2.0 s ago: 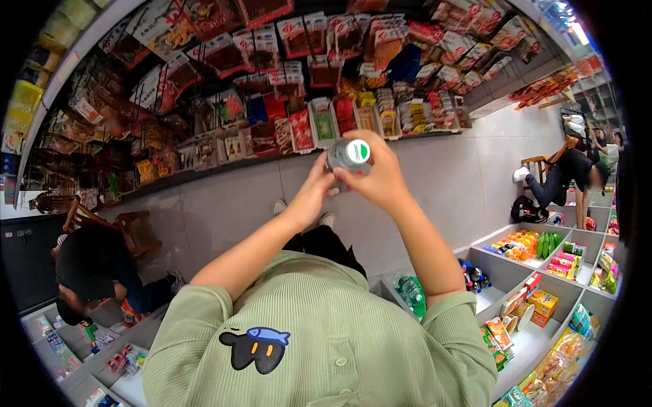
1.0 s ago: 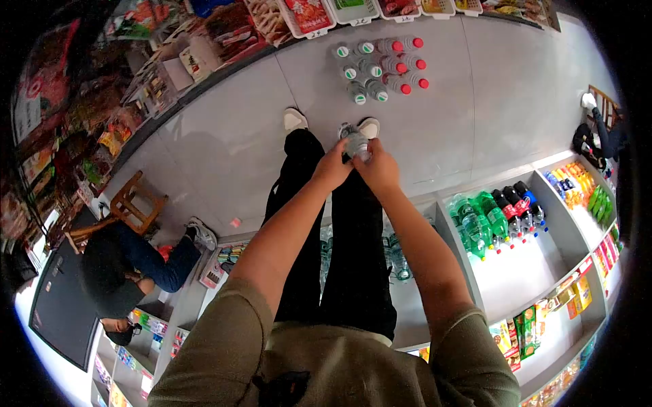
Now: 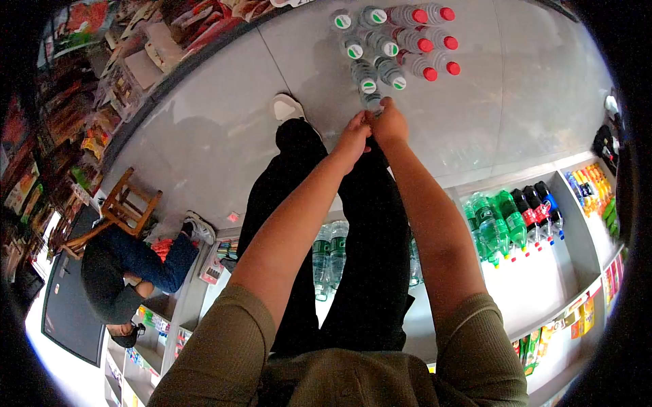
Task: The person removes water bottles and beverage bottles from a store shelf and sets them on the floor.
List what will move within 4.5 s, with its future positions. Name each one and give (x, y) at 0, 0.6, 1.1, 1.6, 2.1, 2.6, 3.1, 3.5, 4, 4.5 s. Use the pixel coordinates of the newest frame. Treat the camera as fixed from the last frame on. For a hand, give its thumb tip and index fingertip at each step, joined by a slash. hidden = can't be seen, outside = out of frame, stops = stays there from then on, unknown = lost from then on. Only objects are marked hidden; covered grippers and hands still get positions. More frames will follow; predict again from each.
left hand: (371, 127)/(371, 115) (306, 190)/(309, 175) unknown
right hand: (369, 114)/(384, 103) (457, 196)/(464, 187) (551, 319)/(551, 295) unknown

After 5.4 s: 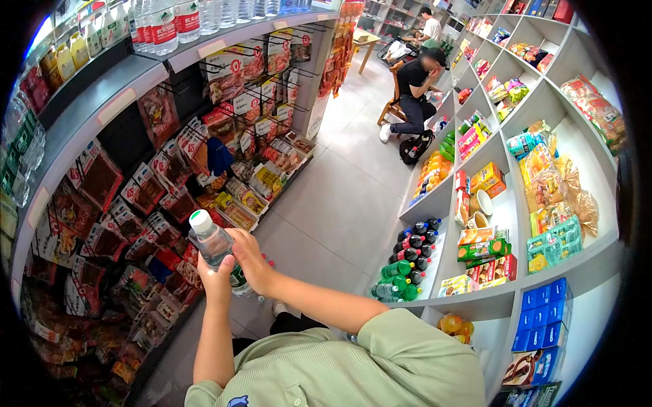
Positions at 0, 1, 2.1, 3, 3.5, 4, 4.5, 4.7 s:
green-label water bottle with white cap: (218, 250) (152, 313) (168, 306) (214, 315) (221, 297) (219, 286) (219, 281) (219, 281)
left hand: (229, 251)/(216, 234) (166, 319)/(157, 295) (185, 316)/(171, 290) (227, 322)/(213, 310) (229, 306)/(227, 304) (222, 293)/(224, 290) stops
right hand: (236, 244)/(227, 228) (133, 299)/(142, 290) (151, 290)/(167, 285) (216, 317)/(216, 308) (223, 302)/(228, 295) (221, 290)/(227, 285) stops

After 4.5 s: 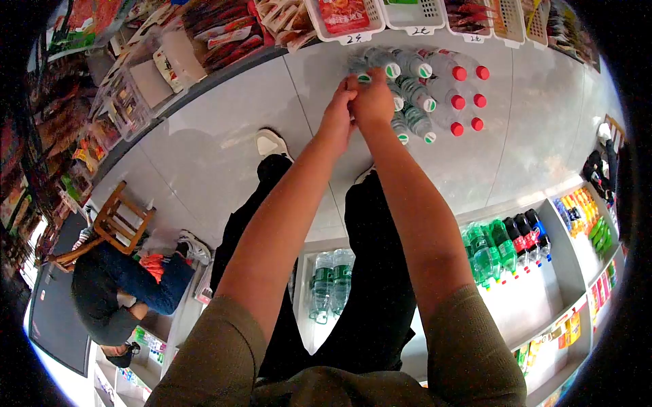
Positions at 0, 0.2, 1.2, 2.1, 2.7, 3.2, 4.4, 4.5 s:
left hand: (351, 88)/(353, 73) (354, 98)/(354, 84) outside/(467, 383) unknown
right hand: (350, 77)/(372, 74) (356, 90)/(374, 80) (462, 387)/(472, 370) unknown

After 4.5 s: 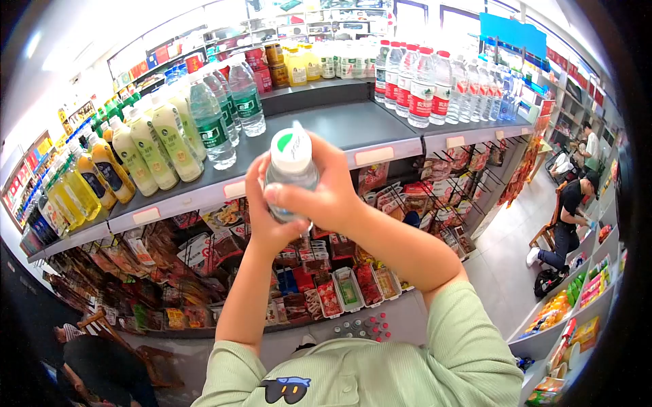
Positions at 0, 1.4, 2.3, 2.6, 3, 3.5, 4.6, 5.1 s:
green-label water bottle with white cap: (290, 178) (355, 361) (337, 336) stops
left hand: (307, 224)/(263, 162) (353, 364)/(351, 349) (335, 341)/(338, 339) (336, 342)/(340, 342) (336, 340)/(339, 338) (339, 353)/(341, 355) (320, 352)/(320, 352) (325, 368)/(323, 368)
right hand: (275, 196)/(273, 167) (353, 355)/(358, 348) (337, 342)/(340, 337) (338, 344)/(341, 339) (338, 341)/(340, 336) (347, 354)/(349, 351) (398, 349)/(396, 348) (413, 371)/(411, 374)

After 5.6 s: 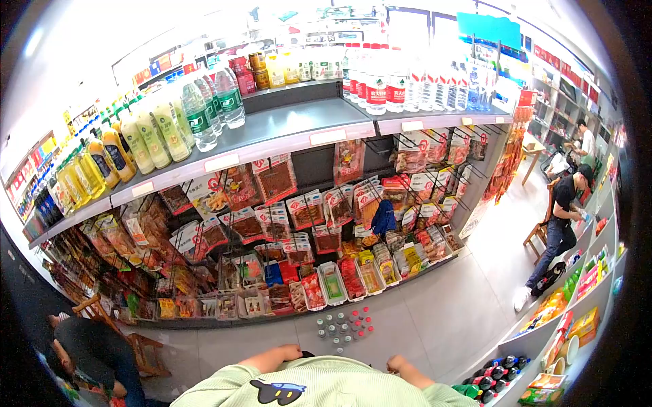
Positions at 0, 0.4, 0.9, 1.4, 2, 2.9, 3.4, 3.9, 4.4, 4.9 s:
green-label water bottle with white cap: (228, 96) (228, 96) (228, 96) (228, 96) (228, 96) (235, 79) (240, 88) (269, 115) (342, 280) (340, 354)
left hand: (302, 354)/(300, 352) (299, 355)/(298, 354) (302, 354)/(300, 354) (266, 232)/(271, 224) (228, 87)/(218, 87) (214, 82)/(217, 82) (220, 81)/(225, 79) (259, 146)/(231, 112) (336, 302)/(323, 275) (335, 363)/(332, 346)
right hand: (388, 363)/(386, 367) (388, 366)/(389, 370) (386, 362)/(385, 364) (376, 269)/(375, 270) (247, 94)/(249, 87) (216, 76)/(225, 72) (226, 69)/(228, 69) (246, 95)/(238, 93) (333, 257)/(332, 252) (346, 345)/(351, 338)

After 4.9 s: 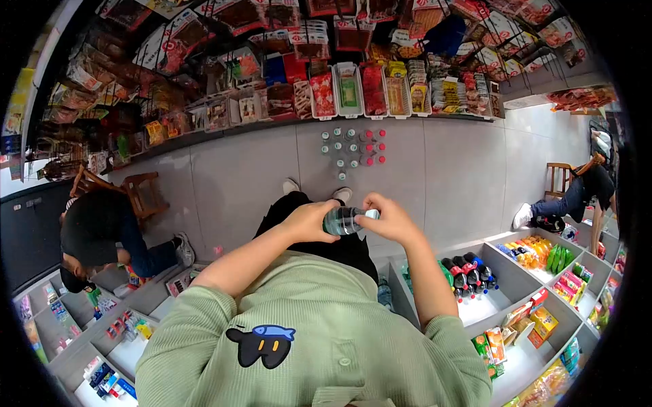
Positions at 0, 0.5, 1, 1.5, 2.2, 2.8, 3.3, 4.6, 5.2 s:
green-label water bottle with white cap: (346, 220) (326, 191) (325, 159) (325, 158) (326, 161) (326, 161) (326, 161) hidden hidden
left hand: (336, 236)/(338, 206) (322, 196)/(320, 178) (319, 158)/(324, 163) (319, 158)/(323, 160) (318, 188)/(317, 186) (292, 161)/(294, 154) unknown
right hand: (359, 219)/(368, 207) (324, 193)/(330, 186) (323, 167)/(330, 161) (322, 161)/(329, 156) (348, 185)/(355, 183) (382, 183)/(384, 183) outside unknown

